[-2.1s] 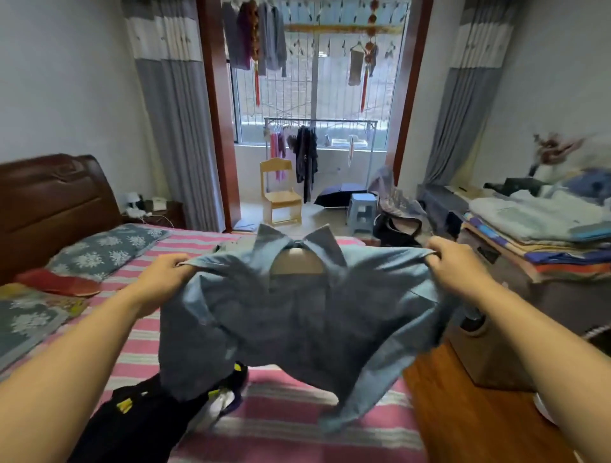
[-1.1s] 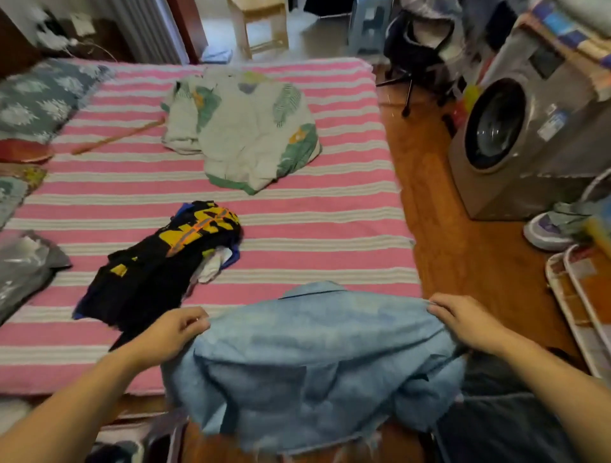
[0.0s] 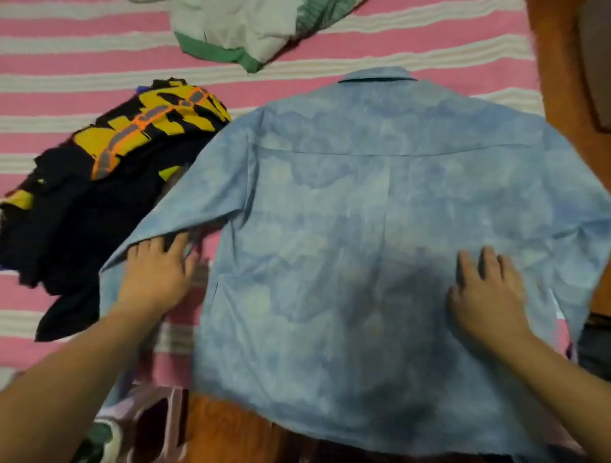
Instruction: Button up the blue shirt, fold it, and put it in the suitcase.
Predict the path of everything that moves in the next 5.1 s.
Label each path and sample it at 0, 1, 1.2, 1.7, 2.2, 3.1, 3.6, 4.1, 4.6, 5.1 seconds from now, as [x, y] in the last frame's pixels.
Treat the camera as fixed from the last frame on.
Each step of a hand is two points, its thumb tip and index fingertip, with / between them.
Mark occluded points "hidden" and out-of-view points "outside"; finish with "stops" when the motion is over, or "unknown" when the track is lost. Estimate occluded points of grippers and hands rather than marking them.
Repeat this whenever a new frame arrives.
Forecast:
light blue tie-dye shirt: [368, 263] [355, 280] [354, 267] [395, 253] [443, 230] [518, 225] [592, 240] [514, 245] [570, 325] [377, 278]
left hand: [188, 255]/[177, 234] [215, 347]/[206, 337] [369, 320]/[367, 285] [515, 270]/[489, 238] [524, 247]/[545, 219] [555, 256]/[558, 250] [601, 289]/[578, 278] [598, 321]/[568, 257] [340, 102]/[376, 131] [260, 202]/[268, 219]
right hand: [457, 287]/[469, 259] [558, 415]/[570, 434] [554, 355]/[575, 348] outside outside outside outside outside outside [497, 313]/[520, 265]

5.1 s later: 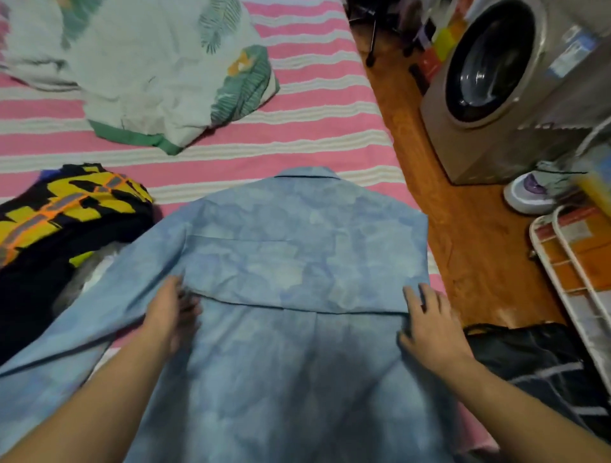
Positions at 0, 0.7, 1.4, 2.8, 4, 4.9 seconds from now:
light blue tie-dye shirt: [305, 329] [312, 310] [306, 297] [302, 316] [292, 301] [263, 311]
left hand: [187, 276]/[197, 291] [216, 249]/[195, 255] [278, 269]/[265, 246] [267, 356]/[261, 327] [167, 230]/[155, 216] [13, 457]/outside
right hand: [404, 340]/[411, 297] [372, 263]/[376, 240] [372, 253]/[382, 230] [376, 235]/[375, 216] [365, 214]/[372, 185] [222, 318]/[230, 299]

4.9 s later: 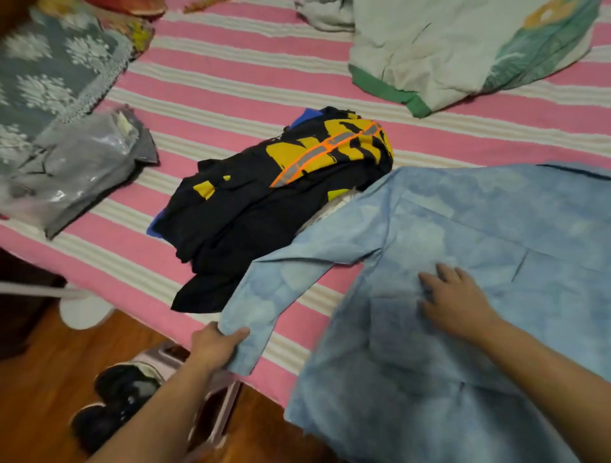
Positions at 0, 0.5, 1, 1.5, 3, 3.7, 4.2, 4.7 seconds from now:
light blue tie-dye shirt: [477, 329] [466, 324] [433, 285] [431, 283] [511, 350] [513, 341] [527, 344] [514, 337]
left hand: [248, 327]/[229, 329] [54, 138]/[49, 120] [187, 203]/[176, 186] [158, 187]/[142, 195] [351, 282]/[346, 263] [372, 333]/[359, 320] [462, 375]/[457, 344] [448, 378]/[455, 341]
right hand: [424, 310]/[429, 291] [395, 252]/[405, 235] [395, 179]/[399, 163] [348, 240]/[368, 218] outside [576, 397]/[607, 385] [584, 383]/[598, 355] [529, 381]/[542, 344]

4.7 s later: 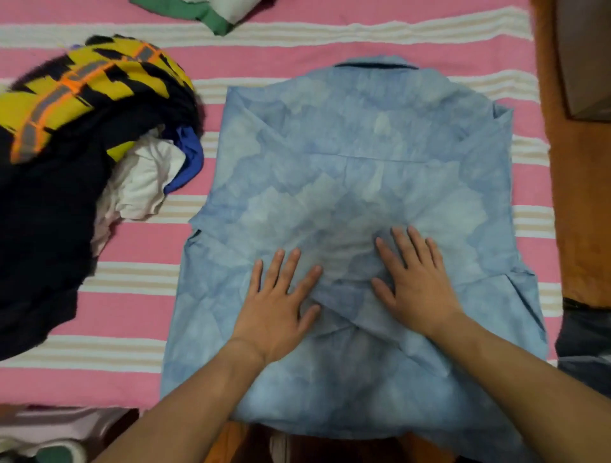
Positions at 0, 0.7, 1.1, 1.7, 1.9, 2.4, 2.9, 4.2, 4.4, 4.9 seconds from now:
light blue tie-dye shirt: [358, 243] [347, 263] [335, 254] [345, 210] [353, 195] [356, 195] [376, 188] [300, 241] [301, 249] [299, 237]
left hand: [312, 305]/[311, 267] [215, 195]/[197, 186] [230, 146]/[218, 149] [206, 93]/[202, 109] [201, 73]/[189, 71] [266, 117]/[258, 92] [447, 129]/[473, 108] [360, 197]/[382, 167] [361, 241]/[376, 212] [351, 250]/[372, 219]
right hand: [376, 278]/[382, 240] [270, 330]/[282, 294] [440, 208]/[457, 182] [509, 137]/[516, 142] [532, 100]/[536, 102] [528, 108]/[555, 100] [554, 137]/[567, 129] [315, 394]/[320, 356] [318, 427]/[332, 393] outside/[383, 436]

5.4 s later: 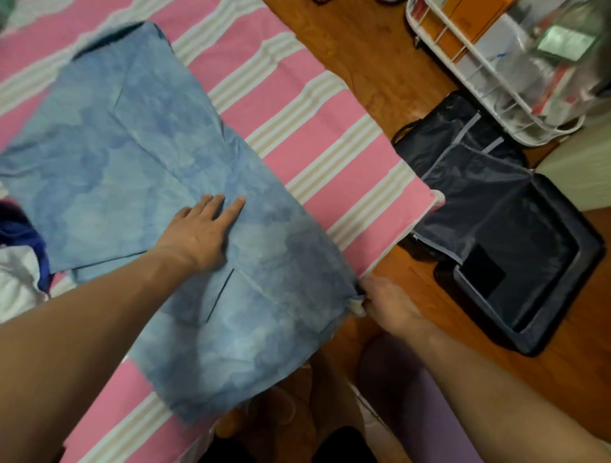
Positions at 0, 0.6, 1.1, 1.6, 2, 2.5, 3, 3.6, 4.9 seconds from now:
light blue tie-dye shirt: [191, 229] [192, 235] [180, 215] [188, 225] [198, 227] [194, 234] [215, 201] [217, 176] [206, 163]
left hand: [223, 247]/[237, 194] [235, 232]/[230, 215] [248, 223]/[228, 200] [256, 222]/[235, 200] [199, 328]/[168, 321] [163, 359]/[152, 370] [297, 272]/[280, 243] [225, 177]/[201, 163] [254, 169]/[225, 157]
right hand: [367, 301]/[364, 298] [297, 200]/[293, 200] [186, 116]/[175, 86] [197, 179]/[170, 161] [136, 151]/[115, 142] [53, 194]/[40, 204] [153, 90]/[147, 88] [137, 84]/[145, 78] [114, 111]/[90, 91]

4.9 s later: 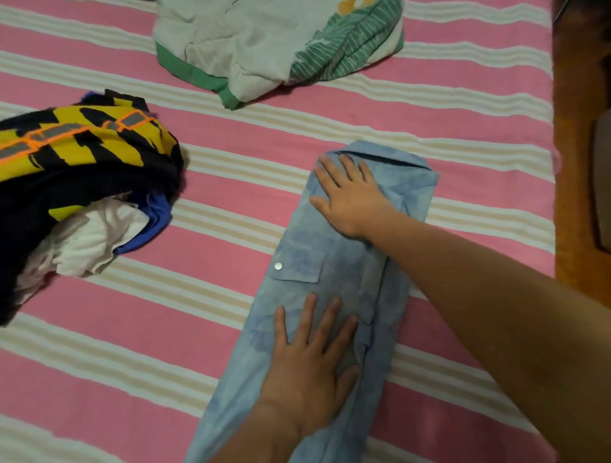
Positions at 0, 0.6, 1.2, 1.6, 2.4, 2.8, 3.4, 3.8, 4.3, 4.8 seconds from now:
light blue tie-dye shirt: [325, 305] [324, 302] [320, 309] [307, 355] [284, 418] [291, 394] [283, 419] [292, 400] [295, 386] outside
left hand: [352, 370]/[345, 321] [354, 367]/[345, 319] [355, 359]/[347, 315] outside outside outside outside outside outside outside
right hand: [316, 195]/[321, 165] [329, 154]/[329, 153] [336, 219]/[345, 192] outside/[300, 446] outside outside outside outside outside outside

